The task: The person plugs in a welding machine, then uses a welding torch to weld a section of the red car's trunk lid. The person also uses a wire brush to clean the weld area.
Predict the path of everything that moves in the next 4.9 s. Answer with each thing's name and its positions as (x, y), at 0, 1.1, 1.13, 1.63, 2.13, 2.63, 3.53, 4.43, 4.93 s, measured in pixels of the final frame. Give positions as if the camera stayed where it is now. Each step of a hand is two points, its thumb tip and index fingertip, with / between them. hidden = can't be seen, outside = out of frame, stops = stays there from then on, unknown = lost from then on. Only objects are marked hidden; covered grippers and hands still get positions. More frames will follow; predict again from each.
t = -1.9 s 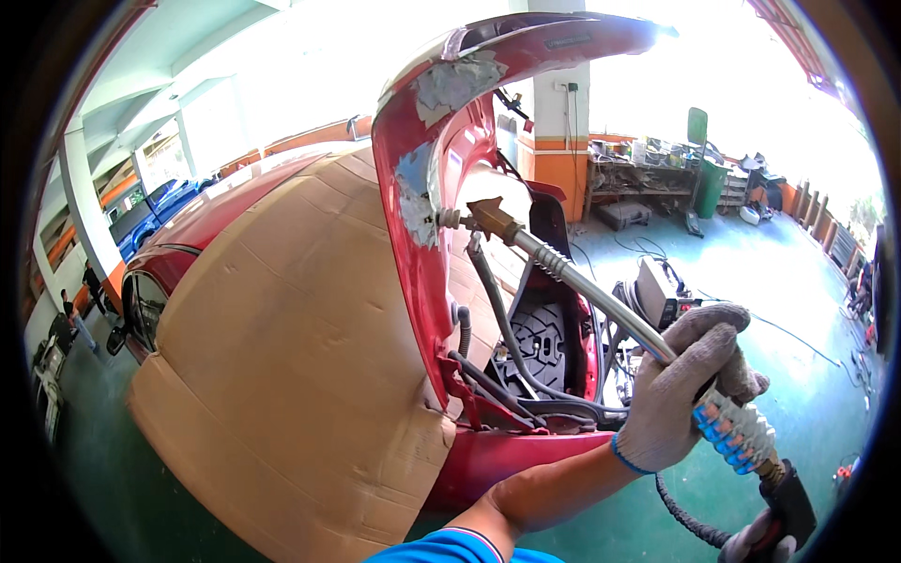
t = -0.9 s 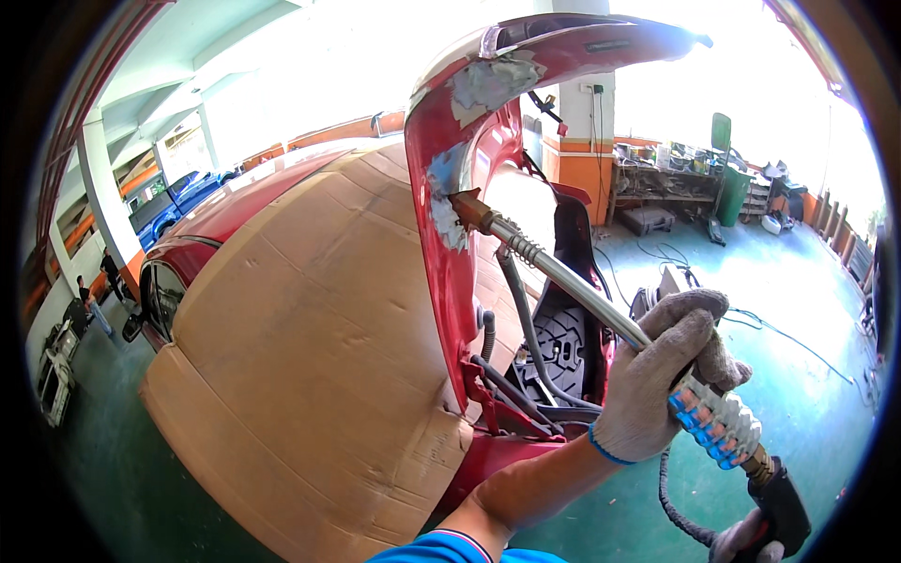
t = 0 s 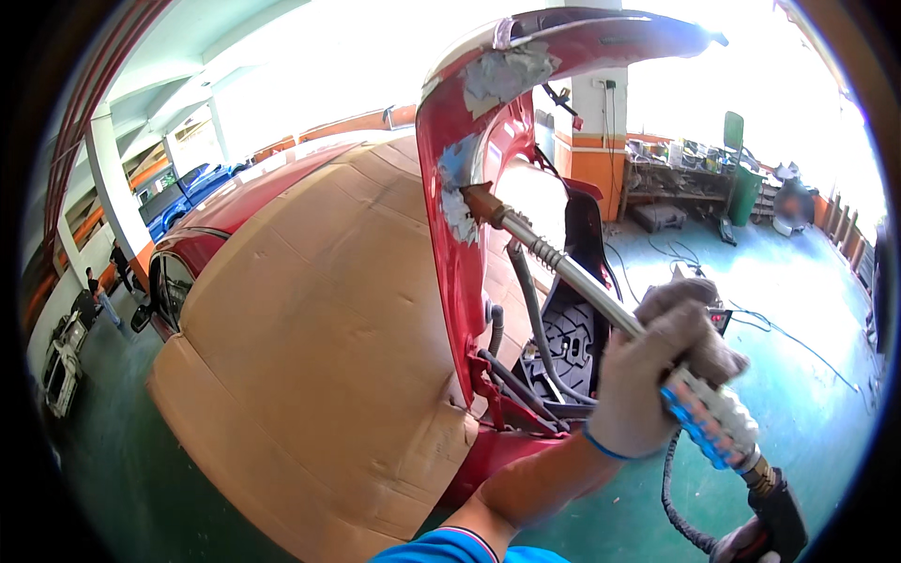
slide-hammer welding gun with copper tip: (631, 329) (622, 336) (622, 335) (617, 328) (620, 331) (645, 364) (624, 338) (621, 330) (634, 357)
left hand: (672, 306)/(701, 296) (633, 278)/(648, 309) (632, 278)/(649, 301) (625, 270)/(643, 297) (655, 286)/(669, 282) (708, 352)/(730, 332) (672, 309)/(690, 297) (665, 292)/(681, 285) (695, 336)/(715, 320)
right hand: (770, 560)/(754, 523) (755, 551)/(768, 483) (754, 550)/(767, 481) (757, 544)/(753, 491) (766, 538)/(753, 490) (783, 550)/(763, 517) (765, 534)/(754, 490) (781, 513)/(760, 474) (780, 541)/(763, 493)

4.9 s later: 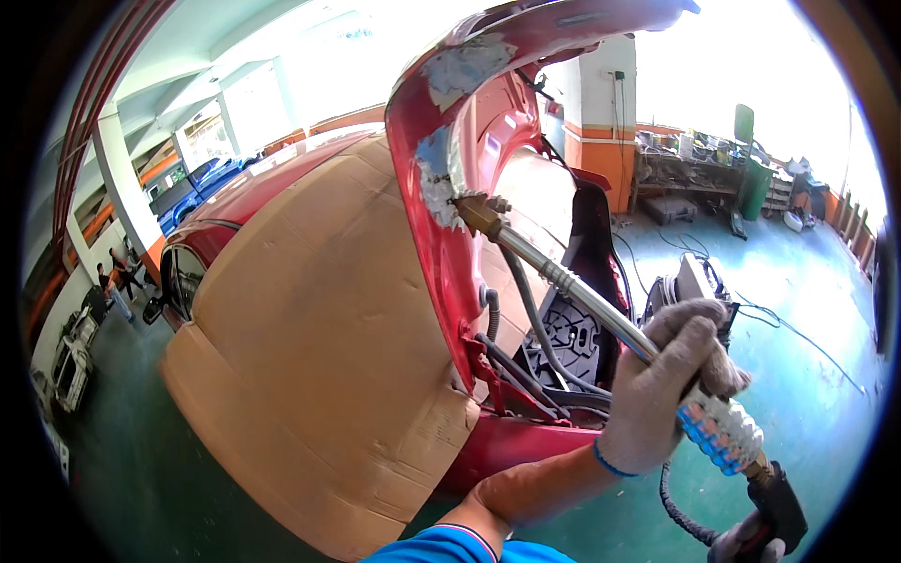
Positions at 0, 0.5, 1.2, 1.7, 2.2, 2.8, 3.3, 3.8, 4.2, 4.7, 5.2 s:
slide-hammer welding gun with copper tip: (636, 341) (609, 314) (604, 308) (605, 330) (614, 328) (603, 318) (603, 313) (618, 317) (612, 324) (605, 327) (619, 311)
left hand: (693, 318)/(715, 304) (645, 274)/(658, 261) (630, 267)/(651, 254) (566, 227)/(605, 222) (669, 309)/(694, 297) (656, 296)/(681, 285) (637, 276)/(667, 265) (627, 277)/(658, 268) (568, 256)/(602, 259) (438, 165)/(465, 197) (493, 152)/(499, 169)
right hand: (774, 548)/(762, 495) (752, 541)/(749, 477) (732, 555)/(738, 494) (730, 557)/(737, 487) outside/(741, 499) (723, 562)/(735, 488) (727, 557)/(728, 491) outside/(733, 500) outside/(730, 504) outside/(746, 522) (737, 547)/(722, 515)

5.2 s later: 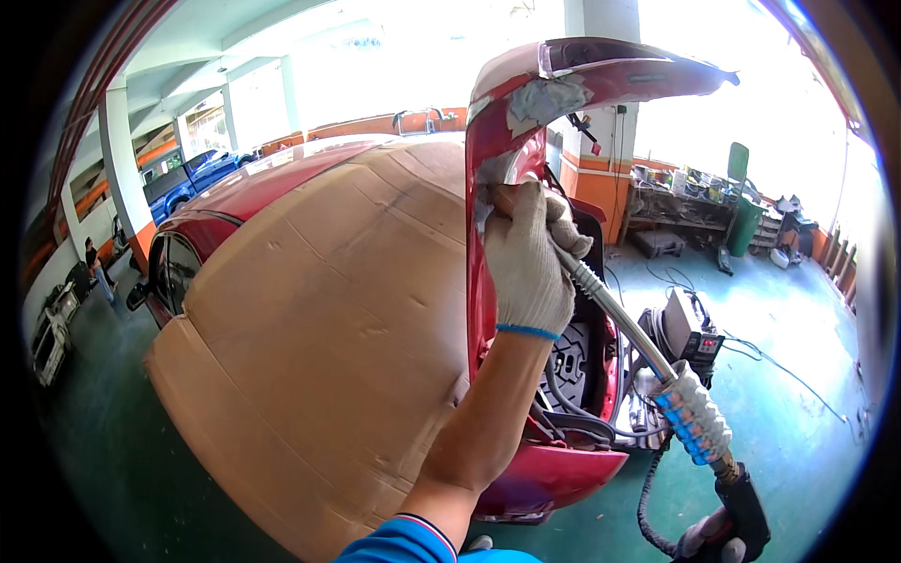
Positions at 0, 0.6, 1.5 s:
left hand: (533, 182)/(535, 198) (533, 176)/(539, 200) (679, 332)/(697, 325)

